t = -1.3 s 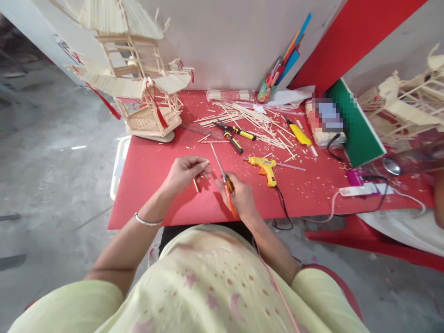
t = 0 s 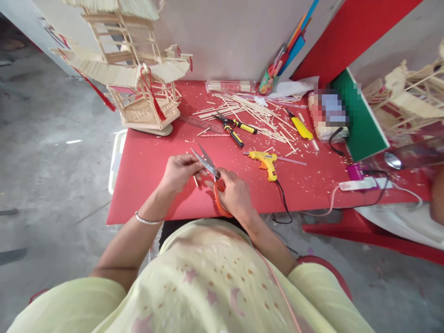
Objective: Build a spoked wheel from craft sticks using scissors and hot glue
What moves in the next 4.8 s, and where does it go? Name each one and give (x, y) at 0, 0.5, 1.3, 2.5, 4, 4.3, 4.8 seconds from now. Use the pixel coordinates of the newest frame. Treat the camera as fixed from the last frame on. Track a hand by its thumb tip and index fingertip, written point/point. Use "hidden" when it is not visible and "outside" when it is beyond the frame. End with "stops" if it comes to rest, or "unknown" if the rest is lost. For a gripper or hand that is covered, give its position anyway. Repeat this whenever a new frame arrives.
scissors with red and yellow handles: (216, 177) (225, 171) (217, 174) (217, 176) (217, 177) (219, 179) (230, 175)
small trimmed craft stick piece: (203, 166) (205, 157) (200, 159) (204, 163) (204, 166) (208, 163) (201, 158)
left hand: (207, 164)/(203, 165) (208, 160)/(205, 158) (203, 160)/(201, 155) (205, 162)/(202, 163) (208, 164)/(206, 164) (212, 165)/(208, 165) (201, 163)/(200, 162)
right hand: (211, 181)/(215, 171) (219, 176)/(223, 168) (211, 181)/(219, 166) (210, 182)/(215, 171) (213, 182)/(215, 172) (219, 184)/(216, 177) (223, 179)/(232, 171)

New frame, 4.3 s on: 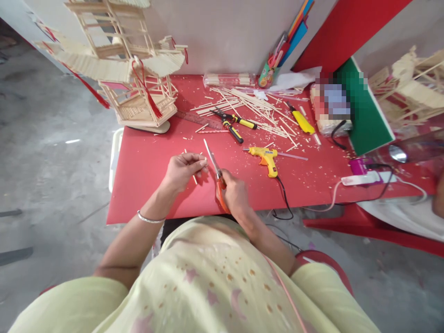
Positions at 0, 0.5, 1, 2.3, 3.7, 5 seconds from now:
scissors with red and yellow handles: (219, 176) (228, 172) (226, 167) (233, 171) stops
small trimmed craft stick piece: (205, 160) (199, 155) (176, 152) hidden hidden hidden
left hand: (209, 162)/(206, 162) (198, 160)/(198, 159) (177, 157)/(176, 153) (183, 165)/(180, 168) (185, 166)/(183, 167) (185, 166)/(184, 167)
right hand: (218, 181)/(215, 174) (222, 176)/(231, 168) (228, 174)/(228, 167) (202, 175)/(203, 176) stops

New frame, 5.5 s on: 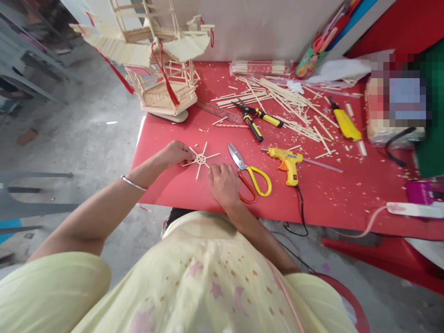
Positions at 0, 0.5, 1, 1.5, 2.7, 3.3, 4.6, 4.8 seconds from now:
yellow hot glue gun: (287, 162) (285, 159) (280, 151) (215, 152) (219, 151) (224, 155) (227, 149) (227, 148)
left hand: (196, 159)/(194, 161) (193, 159)/(192, 161) (191, 160)/(191, 161) (192, 159)/(192, 160) (191, 171)/(187, 173) (196, 143)/(198, 144) (197, 154)/(194, 153) (197, 153)/(194, 153)
right hand: (210, 171)/(211, 171) (289, 176)/(300, 165) (273, 166)/(282, 158) (207, 165)/(218, 159) (209, 165)/(220, 160) (213, 169)/(222, 166) (217, 164)/(226, 161) (222, 165)/(228, 162)

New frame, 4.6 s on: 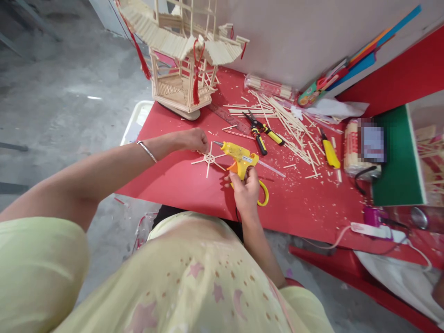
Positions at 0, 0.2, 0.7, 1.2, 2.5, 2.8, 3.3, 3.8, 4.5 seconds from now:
yellow hot glue gun: (241, 157) (242, 156) (232, 152) (231, 152) (230, 152) (230, 152) (231, 152) (234, 151) (236, 152)
right hand: (231, 171)/(238, 169) (235, 172)/(239, 169) (230, 163)/(239, 157) (231, 162)/(238, 156) (233, 161)/(237, 156) (234, 161)/(237, 156) (234, 161)/(238, 157) (236, 160)/(241, 157) (235, 160)/(242, 158)

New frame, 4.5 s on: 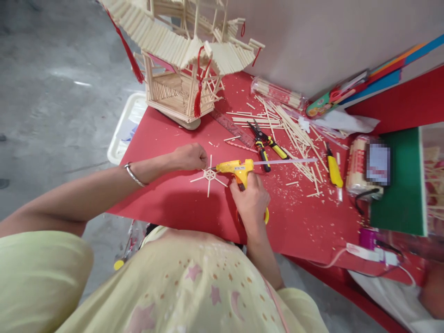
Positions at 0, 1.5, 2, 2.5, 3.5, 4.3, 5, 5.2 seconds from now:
yellow hot glue gun: (238, 168) (282, 190) stops
right hand: (237, 180)/(244, 177) (222, 188)/(218, 181) stops

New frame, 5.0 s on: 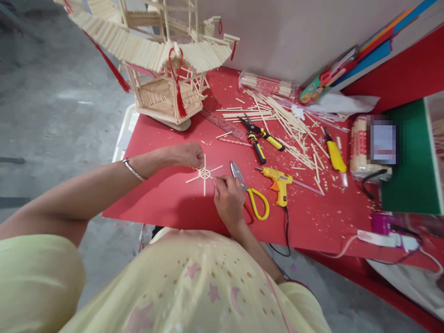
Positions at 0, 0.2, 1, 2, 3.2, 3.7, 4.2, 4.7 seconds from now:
short wooden craft stick: (223, 134) (223, 134) (223, 134) (223, 134) (223, 134) (223, 130) (217, 139) (188, 156)
left hand: (197, 168)/(196, 169) (197, 167)/(196, 169) (198, 163)/(198, 162) (186, 166)/(186, 164) (198, 137)/(196, 141) (200, 140)/(195, 145) (181, 138)/(191, 143) (186, 165)/(191, 162)
right hand: (219, 184)/(213, 178) (219, 184)/(214, 178) (219, 185)/(216, 177) (214, 195)/(211, 187) (234, 149)/(230, 149) (229, 129)/(230, 129) (225, 143)/(221, 142) (236, 185)/(234, 175)

